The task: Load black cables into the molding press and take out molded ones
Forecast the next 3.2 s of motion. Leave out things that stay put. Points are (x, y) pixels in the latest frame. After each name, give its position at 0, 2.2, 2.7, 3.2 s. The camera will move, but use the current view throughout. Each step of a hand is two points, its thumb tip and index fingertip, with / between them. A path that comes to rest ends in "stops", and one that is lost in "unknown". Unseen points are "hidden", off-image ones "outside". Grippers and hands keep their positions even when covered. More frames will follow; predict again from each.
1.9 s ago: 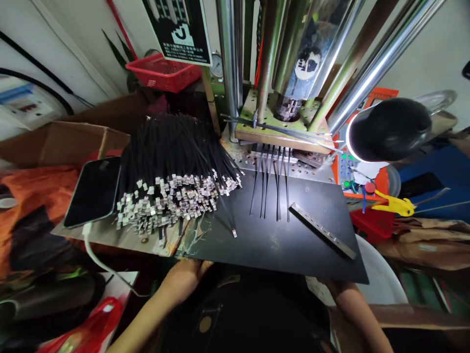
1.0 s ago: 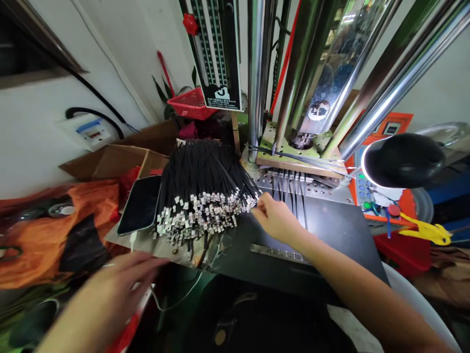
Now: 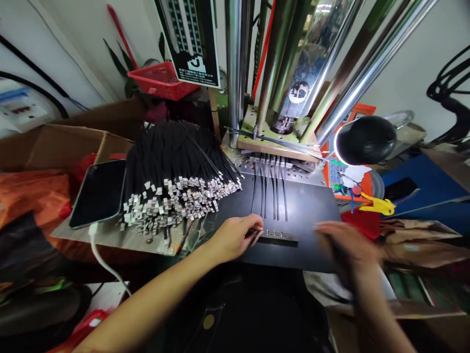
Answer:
bunch of black cables: (345, 273) (294, 264) (276, 261) (273, 261)
right hand: (312, 238)/(303, 236) (293, 236)/(287, 236) (293, 241)/(286, 231) (294, 242)/(286, 231)

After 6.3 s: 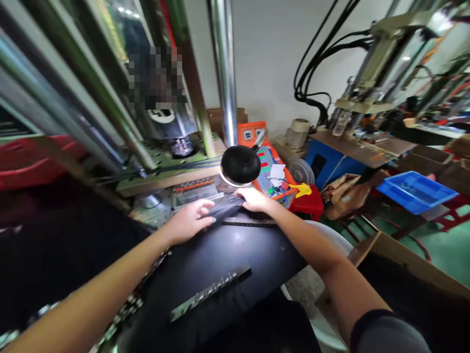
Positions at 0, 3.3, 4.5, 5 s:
slotted metal jig bar: (250, 224) (242, 226) (207, 297) (207, 297)
bunch of black cables: (224, 204) (211, 223) stops
bunch of black cables: hidden hidden (110, 251) (125, 336)
left hand: (217, 223)/(216, 208) outside (79, 266)/(90, 255) outside
right hand: (240, 206)/(233, 198) (253, 231)/(252, 225) (144, 247)/(160, 247) unknown

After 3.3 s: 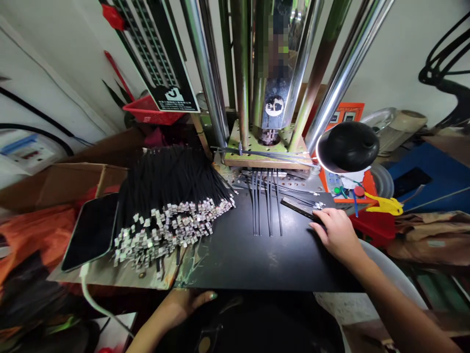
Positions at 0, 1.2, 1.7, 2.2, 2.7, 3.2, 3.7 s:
slotted metal jig bar: (305, 213) (268, 258) (268, 258) (268, 259) (275, 259) stops
bunch of black cables: hidden (213, 185) (208, 246) (306, 290) (277, 287) (287, 287) (285, 289)
left hand: (214, 293)/(214, 283) (204, 186)/(209, 182) (143, 298)/(168, 271) (214, 233)/(221, 226) (265, 264)/(271, 262) (261, 261)/(270, 266) (256, 262)/(267, 265)
right hand: (317, 224)/(314, 217) (227, 192)/(235, 197) unknown

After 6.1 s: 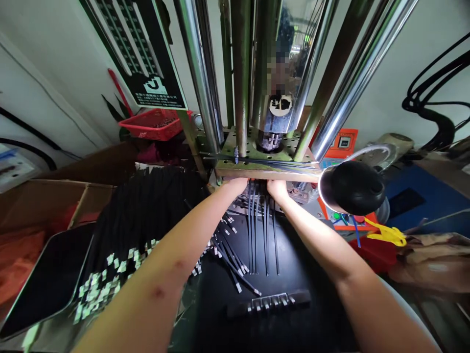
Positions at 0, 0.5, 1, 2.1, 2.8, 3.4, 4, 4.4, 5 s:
slotted metal jig bar: hidden hidden (287, 229) (310, 257) (317, 261) stops
slotted metal jig bar: (268, 305) (268, 305) (268, 305) (268, 305) (270, 188) (266, 186) (261, 184) (261, 184) hidden
bunch of black cables: (261, 233) (261, 233) (276, 261) (287, 216) stops
bunch of black cables: (270, 331) (270, 331) (270, 331) (270, 331) (272, 248) (262, 231) (262, 236) stops

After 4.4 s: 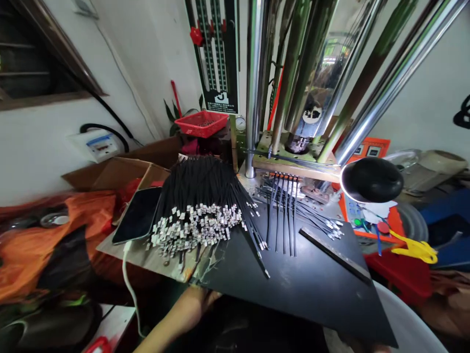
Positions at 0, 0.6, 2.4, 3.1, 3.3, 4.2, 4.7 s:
slotted metal jig bar: (334, 255) (334, 255) (290, 279) (284, 277) stops
bunch of black cables: hidden hidden outside (293, 315) (317, 315) (307, 319) (311, 321)

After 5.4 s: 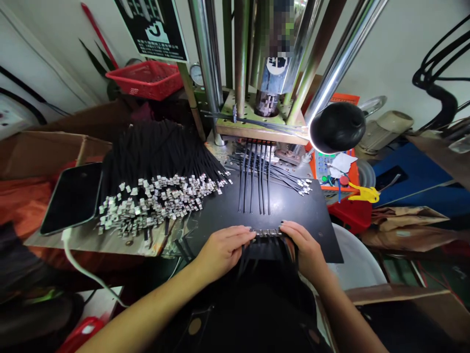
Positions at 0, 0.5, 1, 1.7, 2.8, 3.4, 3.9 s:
bunch of black cables: (267, 260) (262, 261) (262, 260) (262, 260) (259, 248) stops
left hand: (247, 240)/(256, 236) (233, 231)/(250, 224) (242, 235)/(241, 238) (244, 231)/(244, 234) unknown
right hand: (287, 237)/(279, 230) (287, 238)/(279, 232) (287, 237)/(280, 232) (285, 237)/(277, 231) (258, 129)/(256, 131) (303, 163)/(310, 169) unknown

